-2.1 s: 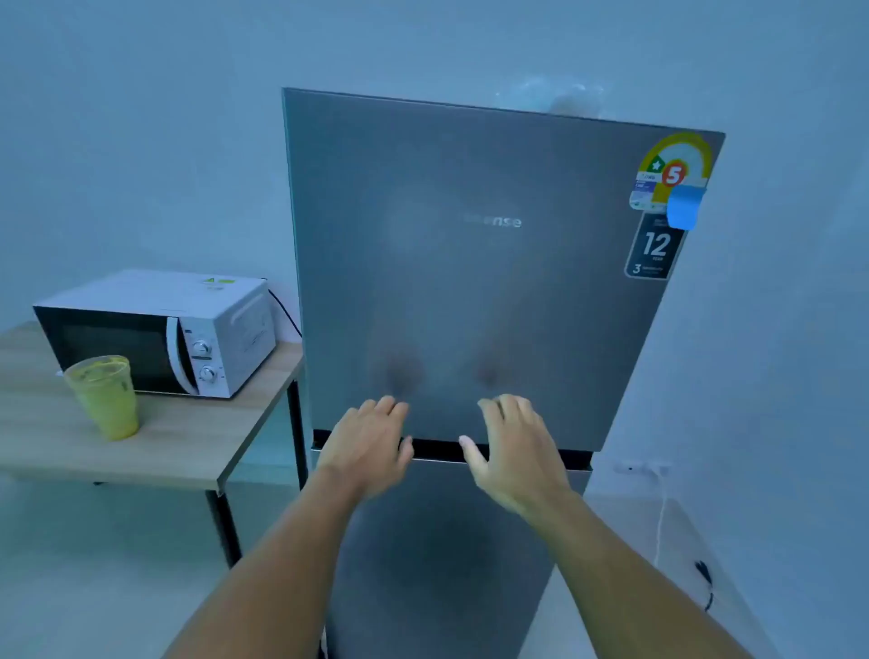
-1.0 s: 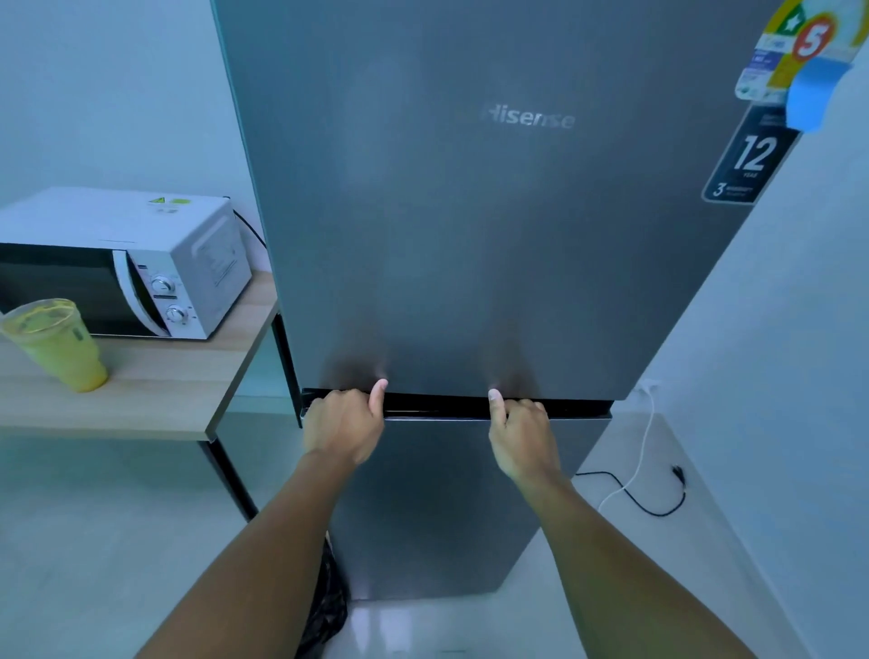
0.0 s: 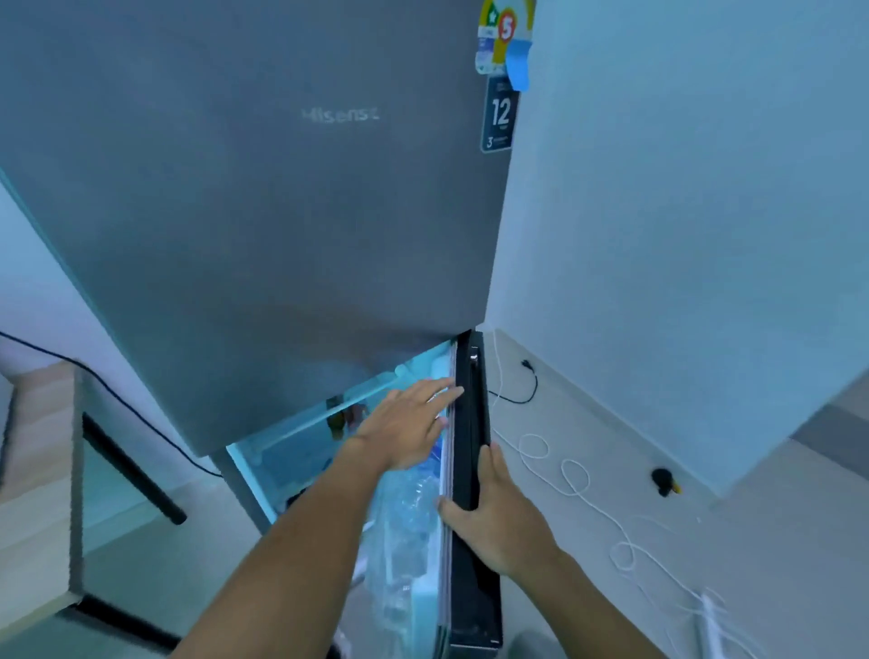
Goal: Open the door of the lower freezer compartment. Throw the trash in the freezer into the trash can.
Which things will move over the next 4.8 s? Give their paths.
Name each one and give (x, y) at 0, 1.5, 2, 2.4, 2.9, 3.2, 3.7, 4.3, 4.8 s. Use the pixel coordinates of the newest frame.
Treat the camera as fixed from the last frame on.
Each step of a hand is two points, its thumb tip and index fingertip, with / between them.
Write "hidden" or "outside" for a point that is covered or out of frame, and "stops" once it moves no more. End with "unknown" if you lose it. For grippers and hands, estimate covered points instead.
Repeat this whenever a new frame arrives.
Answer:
gray lower refrigerator door: (455, 510) (545, 464) (475, 506) stops
left hand: (444, 415)/(458, 387) (570, 372)/(555, 343) (428, 468)/(414, 458) (374, 526)/(364, 517) (363, 563)/(352, 554) (344, 547)/(329, 536) (335, 525)/(311, 509) (320, 492)/(301, 496) (309, 504)/(296, 503)
right hand: (439, 494)/(484, 436) (645, 395)/(657, 377) (467, 452)/(458, 441) (410, 504)/(405, 494) (412, 521)/(410, 506) (388, 514)/(386, 499) (352, 531)/(349, 506) (355, 538)/(347, 511) (357, 538)/(349, 512)

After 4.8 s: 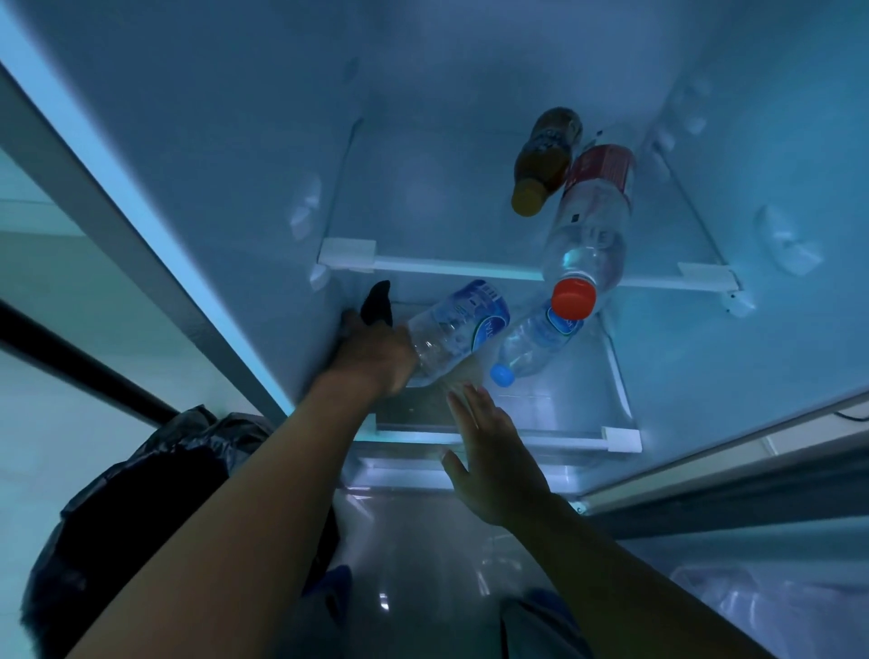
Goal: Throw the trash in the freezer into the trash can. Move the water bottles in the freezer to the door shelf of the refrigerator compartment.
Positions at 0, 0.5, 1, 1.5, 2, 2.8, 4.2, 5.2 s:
dark piece of trash: (376, 306) (392, 312) (384, 334) (354, 476) (202, 513) hidden hidden hidden
larger water bottle with light blue cap: (452, 330) (452, 330) (452, 330) (452, 330) (452, 330) (452, 330) (439, 356) (465, 310)
left hand: (387, 328)/(370, 313) (411, 300)/(382, 333) (402, 358)/(409, 367) (340, 502)/(341, 460) (214, 536)/(180, 528) (312, 567)/(313, 513) (391, 393)/(379, 389) (522, 355)/(436, 239)
right hand: (440, 449)/(451, 392) (435, 451)/(451, 391) (436, 458)/(452, 390) (436, 459)/(455, 393) (427, 469)/(456, 406) (426, 466)/(453, 406) (447, 443)/(459, 394) (421, 419)/(464, 355)

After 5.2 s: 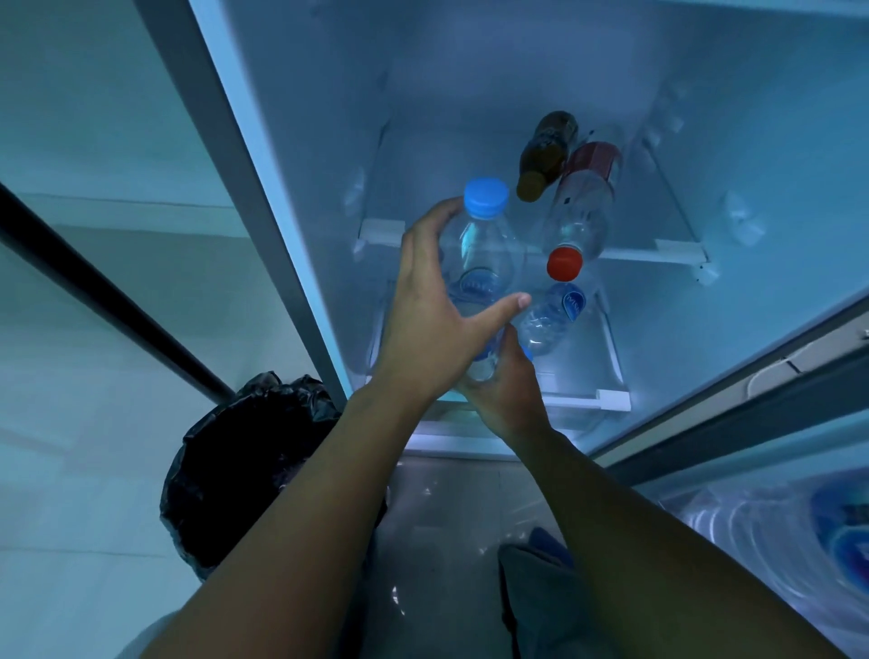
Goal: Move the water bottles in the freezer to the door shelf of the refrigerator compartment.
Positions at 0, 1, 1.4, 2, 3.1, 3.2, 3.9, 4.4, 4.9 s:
larger water bottle with light blue cap: (481, 272) (613, 366) outside hidden outside outside outside stops
left hand: (525, 294)/(460, 207) (768, 361)/(694, 229) unknown
right hand: (442, 367)/(479, 315) (522, 449)/(579, 404) outside outside outside outside outside outside outside

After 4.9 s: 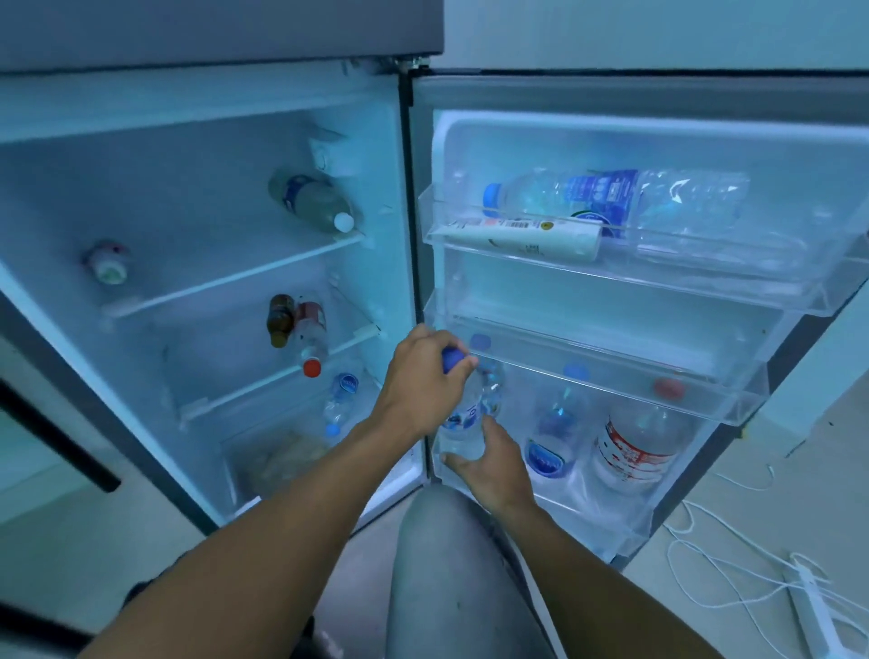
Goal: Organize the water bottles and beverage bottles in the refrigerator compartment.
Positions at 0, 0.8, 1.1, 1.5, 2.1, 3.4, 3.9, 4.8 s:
small water bottle with dark blue cap: (462, 397) (255, 324) (195, 277) (158, 257) (153, 236) (150, 247) stops
left hand: (472, 357)/(467, 356) (257, 345)/(236, 294) (204, 288)/(173, 247) (182, 303)/(183, 267) (175, 267)/(146, 235) (199, 331)/(146, 291) (196, 325)/(147, 292) (219, 317)/(152, 289)
right hand: (440, 456)/(461, 427) (296, 357)/(294, 310) (239, 279)/(245, 233) (246, 267)/(259, 251) (246, 271)/(261, 259) (305, 349)/(305, 331) (323, 426)/(332, 406) (327, 419)/(331, 403)

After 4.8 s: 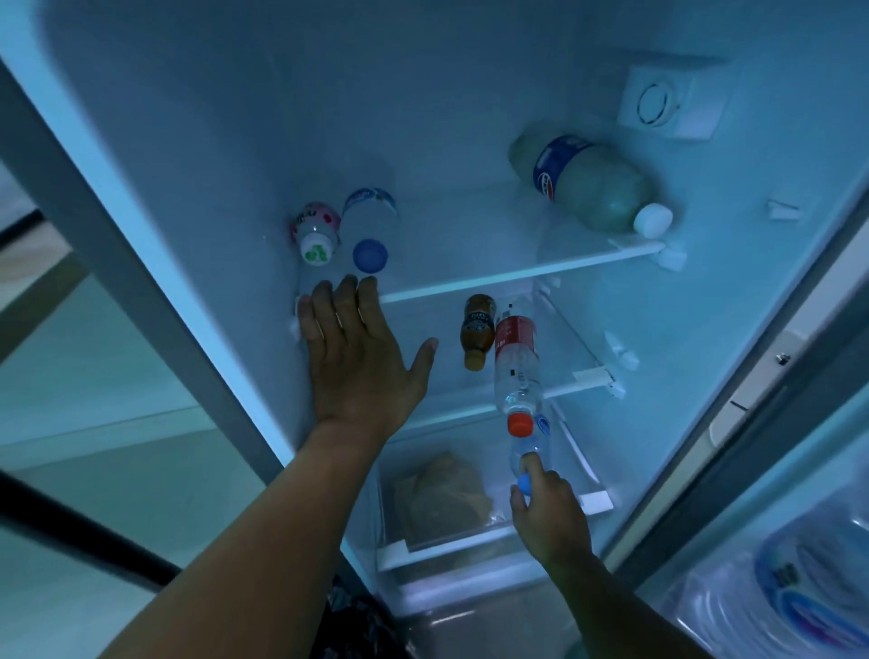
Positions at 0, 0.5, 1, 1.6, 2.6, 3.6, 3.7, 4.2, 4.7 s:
small water bottle with light blue cap: (531, 454) (554, 458) (535, 473) (569, 477) (483, 247) (424, 209) stops
clear bottle with red cap and red label: (516, 371) (516, 371) (516, 371) (516, 371) (516, 371) (516, 371) (516, 371) (515, 362) (551, 356)
left hand: (428, 337)/(358, 283) (429, 345)/(361, 293) (439, 358)/(368, 284) (443, 362)/(367, 268) (441, 359)/(366, 264) (451, 359)/(363, 262) (448, 362)/(364, 265) stops
right hand: (514, 486)/(522, 465) (536, 465)/(567, 444) (520, 501)/(530, 456) (566, 401)/(602, 423) (476, 275)/(511, 228) (399, 248)/(430, 218) (437, 249)/(448, 224) (498, 414)/(538, 401) (554, 374)/(573, 373)

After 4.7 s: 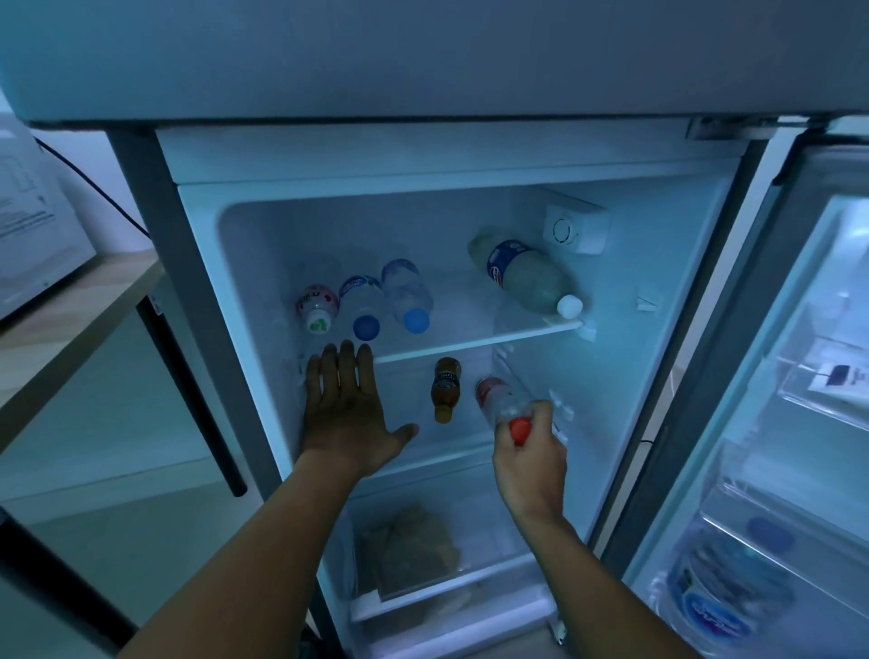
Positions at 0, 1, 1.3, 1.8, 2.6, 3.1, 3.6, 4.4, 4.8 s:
clear bottle with red cap and red label: (502, 406) (541, 300) (514, 308) (477, 312) (468, 280) (464, 275) (473, 280) stops
left hand: (420, 414)/(357, 335) (419, 420)/(360, 348) (418, 425)/(358, 358) (419, 423)/(358, 354) (417, 421)/(359, 349) (417, 416)/(360, 342) (418, 413)/(360, 339) stops
right hand: (505, 420)/(519, 419) (599, 227)/(598, 252) (536, 297)/(559, 307) (458, 362)/(471, 309) (467, 313)/(470, 276) (462, 302)/(479, 257) (487, 409)/(489, 390) (444, 442)/(454, 406) (450, 415)/(464, 410)

